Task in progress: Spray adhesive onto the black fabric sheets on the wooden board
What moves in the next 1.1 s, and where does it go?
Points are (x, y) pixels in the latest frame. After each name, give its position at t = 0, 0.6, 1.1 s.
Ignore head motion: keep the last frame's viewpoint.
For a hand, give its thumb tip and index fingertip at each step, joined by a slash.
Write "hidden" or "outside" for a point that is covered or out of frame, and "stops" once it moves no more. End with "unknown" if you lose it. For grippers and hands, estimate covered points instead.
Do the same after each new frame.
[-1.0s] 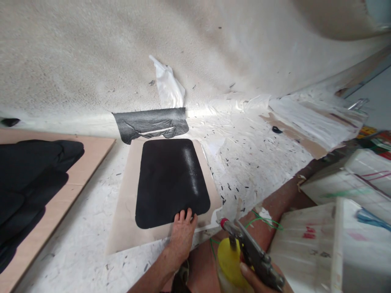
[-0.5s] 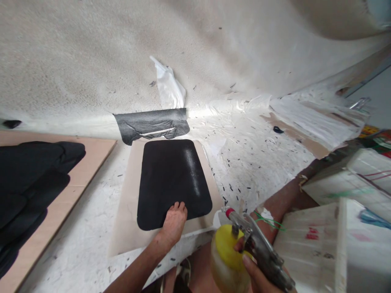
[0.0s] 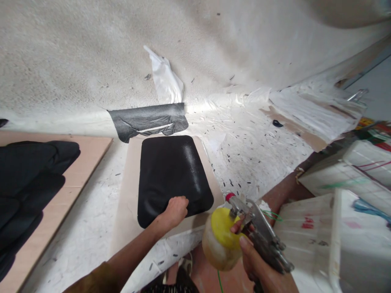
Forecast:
spray gun with yellow-lidded cup: (241, 230) (226, 217) (231, 219)
left hand: (182, 210)/(185, 211) (179, 197)/(181, 198) (180, 197)/(182, 198)
right hand: (238, 237)/(235, 232) (222, 224)/(219, 222) (226, 227)/(225, 230)

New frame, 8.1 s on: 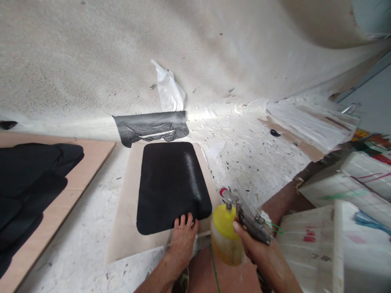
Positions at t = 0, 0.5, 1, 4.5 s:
spray gun with yellow-lidded cup: hidden (235, 226) (239, 251) hidden
black fabric sheet: (172, 186) (172, 186) (173, 185) outside
left hand: (192, 233)/(197, 222) (188, 234)/(195, 222) (177, 226)/(183, 221) outside

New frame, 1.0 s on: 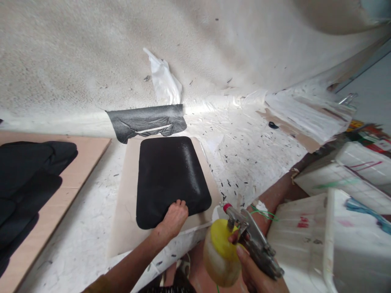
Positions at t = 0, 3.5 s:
black fabric sheet: (172, 180) outside
left hand: (178, 220)/(183, 214) outside

